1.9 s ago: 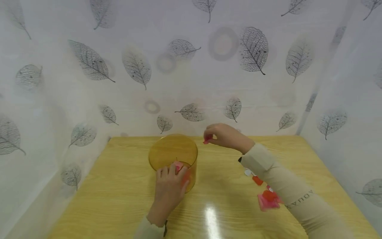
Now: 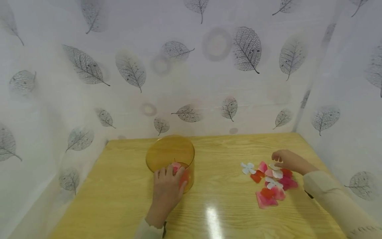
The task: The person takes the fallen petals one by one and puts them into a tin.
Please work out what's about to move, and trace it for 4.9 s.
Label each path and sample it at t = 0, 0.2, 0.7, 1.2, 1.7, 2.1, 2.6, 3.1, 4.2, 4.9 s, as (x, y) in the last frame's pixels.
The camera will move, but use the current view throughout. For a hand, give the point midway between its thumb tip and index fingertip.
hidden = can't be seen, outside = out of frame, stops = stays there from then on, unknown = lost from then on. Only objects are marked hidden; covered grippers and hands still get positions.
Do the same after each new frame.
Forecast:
cream petal: (274, 167) (273, 165) (272, 161) (222, 137) (172, 144) (161, 152) hidden hidden hidden hidden
round white petal: (278, 175) (278, 175) (278, 175) (278, 175) (278, 175) (278, 175) (278, 175) (278, 175) (278, 173) (274, 166)
right hand: (274, 165) (273, 166) (270, 160) (221, 137) (174, 144) (162, 153) (186, 147) (255, 153) (276, 174) (273, 165)

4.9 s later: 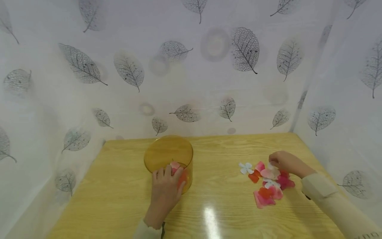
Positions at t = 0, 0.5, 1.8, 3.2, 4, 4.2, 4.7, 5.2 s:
round white petal: (272, 166) (228, 140) (184, 180) stops
white flower-shaped petal: (246, 168) (246, 168) (246, 168) (244, 167) (184, 136) (168, 149) hidden hidden
right hand: (271, 165) (227, 141) (221, 154) (247, 167) (184, 138) (169, 150) (170, 155) (230, 146)

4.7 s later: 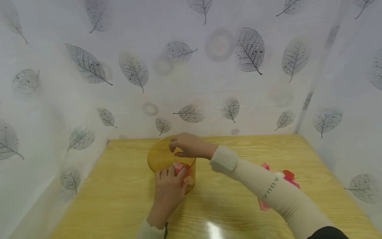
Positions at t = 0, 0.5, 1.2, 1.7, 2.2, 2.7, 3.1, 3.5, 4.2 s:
pale pink petal: hidden (272, 175) (271, 175) (270, 172) (233, 139) (179, 144) (181, 166) stops
right hand: (174, 155) (235, 147) (267, 174) (270, 171) (234, 140) (180, 142) (182, 142) (236, 142) (263, 169)

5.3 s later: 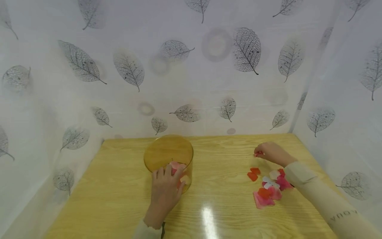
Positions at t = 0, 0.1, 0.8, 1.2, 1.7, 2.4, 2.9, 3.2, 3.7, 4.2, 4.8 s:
pink petal with pale edge: (258, 154) (253, 148) (181, 142) (158, 156) hidden hidden hidden hidden hidden hidden hidden
red petal: (255, 171) (255, 171) (255, 171) (255, 171) (255, 171) (255, 171) (255, 171) (255, 170) (257, 165) (232, 144) (183, 141)
right hand: (256, 157) (251, 152) (179, 146) (156, 159) (164, 156) (240, 166) (255, 171) (255, 171) (258, 167) (232, 148) (184, 144)

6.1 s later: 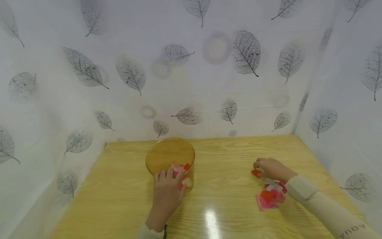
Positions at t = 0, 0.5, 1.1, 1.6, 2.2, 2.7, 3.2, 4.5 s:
red petal: (255, 173) (255, 173) (247, 157) (193, 142) (182, 166) stops
ivory petal: (276, 177) (276, 177) (276, 177) (276, 177) (276, 177) (276, 177) (276, 177) (250, 151)
right hand: (256, 174) (255, 176) (247, 160) (193, 144) (186, 150) (233, 152) (276, 170) (245, 155)

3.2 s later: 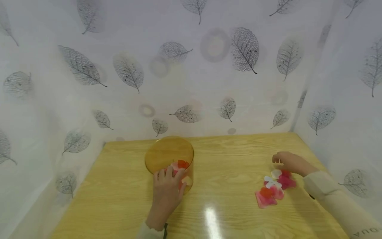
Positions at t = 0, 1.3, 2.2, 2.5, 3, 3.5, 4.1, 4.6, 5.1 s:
ivory petal: (276, 173) (248, 149) hidden hidden hidden hidden hidden hidden hidden
red petal: (285, 173) (285, 173) (285, 173) (285, 173) (285, 173) (285, 172) (283, 167) (276, 158) (212, 143)
magenta petal: (286, 182) (286, 182) (286, 182) (286, 182) (286, 182) (286, 182) (280, 176) stops
right hand: (275, 167) (244, 153) (189, 149) (219, 148) (275, 159) (286, 175) (283, 169) (274, 160) (212, 147)

